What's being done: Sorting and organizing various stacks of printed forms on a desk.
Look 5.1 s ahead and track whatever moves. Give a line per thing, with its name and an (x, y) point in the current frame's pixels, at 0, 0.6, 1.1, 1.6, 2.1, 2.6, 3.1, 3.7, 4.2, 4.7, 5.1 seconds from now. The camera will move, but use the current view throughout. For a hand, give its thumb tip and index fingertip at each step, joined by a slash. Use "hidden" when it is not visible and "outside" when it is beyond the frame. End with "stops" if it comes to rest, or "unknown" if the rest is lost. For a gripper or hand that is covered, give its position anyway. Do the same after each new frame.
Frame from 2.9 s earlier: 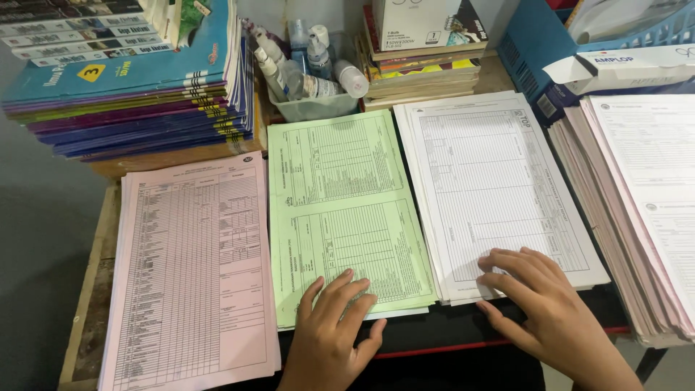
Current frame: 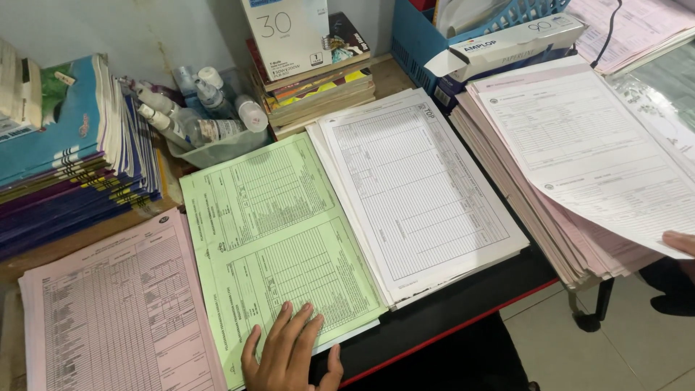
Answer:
white two-part form with round logos: hidden hidden (438, 189) (418, 185) stops
pink two-part form: hidden (556, 157) (556, 157) (556, 157) (556, 157) (556, 157) (556, 157) hidden hidden hidden (340, 262)
left hand: (333, 342)/(320, 319) (333, 342)/(321, 321) (336, 345)/(321, 322) (332, 342)/(318, 324) (330, 347)/(313, 327) (327, 349)/(309, 326) (323, 345)/(302, 328) (331, 345)/(324, 335) (333, 340)/(326, 332) (360, 372)/(368, 370) outside/(317, 381)

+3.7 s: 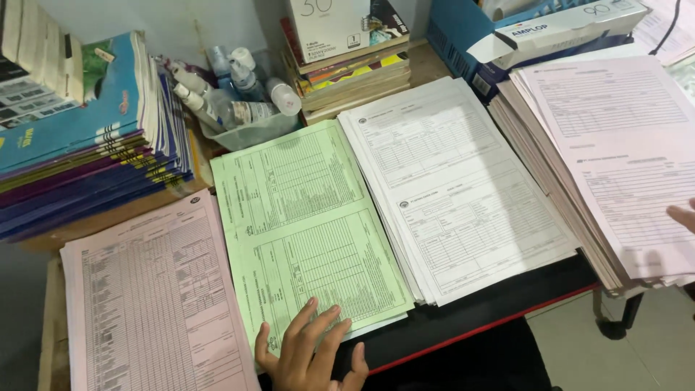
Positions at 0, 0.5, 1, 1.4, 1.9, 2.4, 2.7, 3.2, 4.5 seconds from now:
pink two-part form: hidden hidden hidden (368, 260) (147, 369) (114, 369) (134, 355) (144, 343) (124, 351)
left hand: (359, 338)/(352, 328) (361, 334)/(354, 325) (391, 368)/(401, 368) outside/(350, 375) outside outside outside outside outside

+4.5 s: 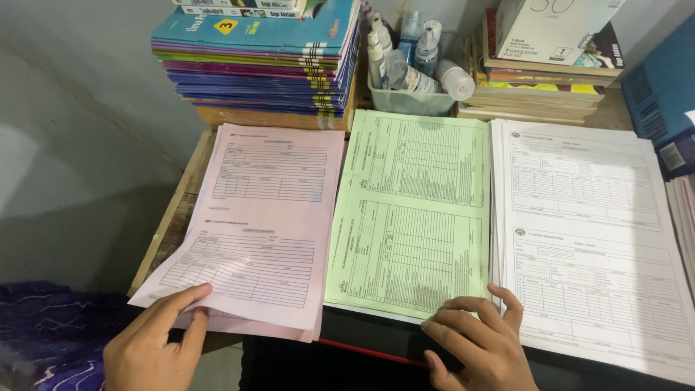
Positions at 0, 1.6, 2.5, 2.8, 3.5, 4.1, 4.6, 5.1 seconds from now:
pink form with one large table: hidden hidden outside outside outside (644, 300) (486, 269) (335, 285)

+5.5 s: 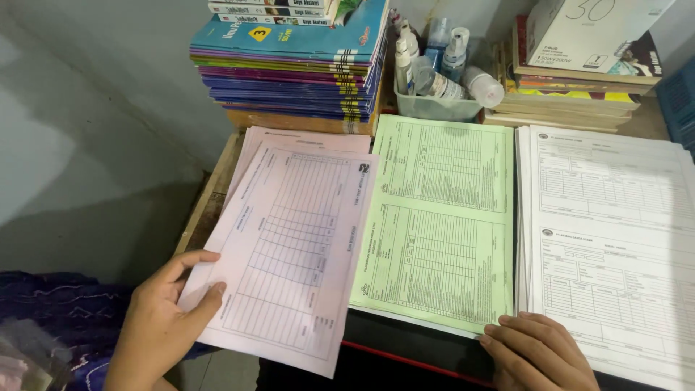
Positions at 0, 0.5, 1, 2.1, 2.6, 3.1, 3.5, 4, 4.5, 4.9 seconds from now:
pink form with one large table: (288, 255) (279, 227) (287, 232) (286, 226) (284, 226) (283, 223) (287, 232) (285, 230) (284, 225) (276, 228)
left hand: (220, 293)/(220, 268) (212, 262)/(210, 232) (213, 258)/(216, 233) (302, 355)/(292, 256) (379, 350)/(356, 284) (380, 339)/(360, 266) (384, 260)/(385, 184) (380, 223)/(378, 168) (317, 297)/(282, 220) (302, 314)/(282, 246)

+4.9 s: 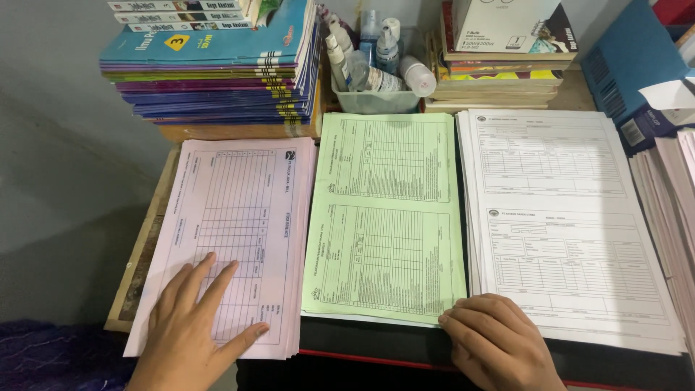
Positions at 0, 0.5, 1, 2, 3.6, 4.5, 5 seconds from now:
white form with wide-column boxes: hidden hidden hidden outside (668, 284) (564, 218) (564, 218)
left hand: (264, 331)/(234, 263) (268, 330)/(239, 262) (267, 342)/(239, 261) (216, 315)/(216, 277) (421, 342)/(418, 324) stops
right hand: (450, 329)/(444, 320) (452, 329)/(444, 321) (454, 331)/(446, 322) outside outside (641, 361)/(631, 318) unknown

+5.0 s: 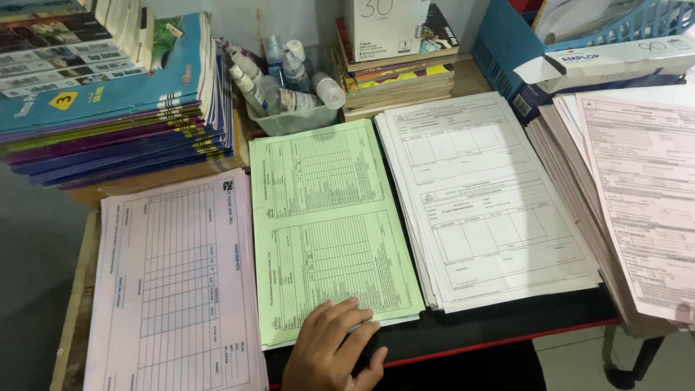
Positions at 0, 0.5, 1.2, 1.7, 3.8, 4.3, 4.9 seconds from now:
densely printed pink form: (651, 207) (628, 216) (289, 311) (163, 338) (180, 289) stops
white CV Arafah Mina letterhead sheet: (652, 93) (652, 93) (652, 93) (652, 93) (652, 93) (614, 159) (580, 219)
left hand: (382, 344)/(376, 326) (378, 354)/(373, 337) outside/(308, 379) outside outside/(74, 341) unknown

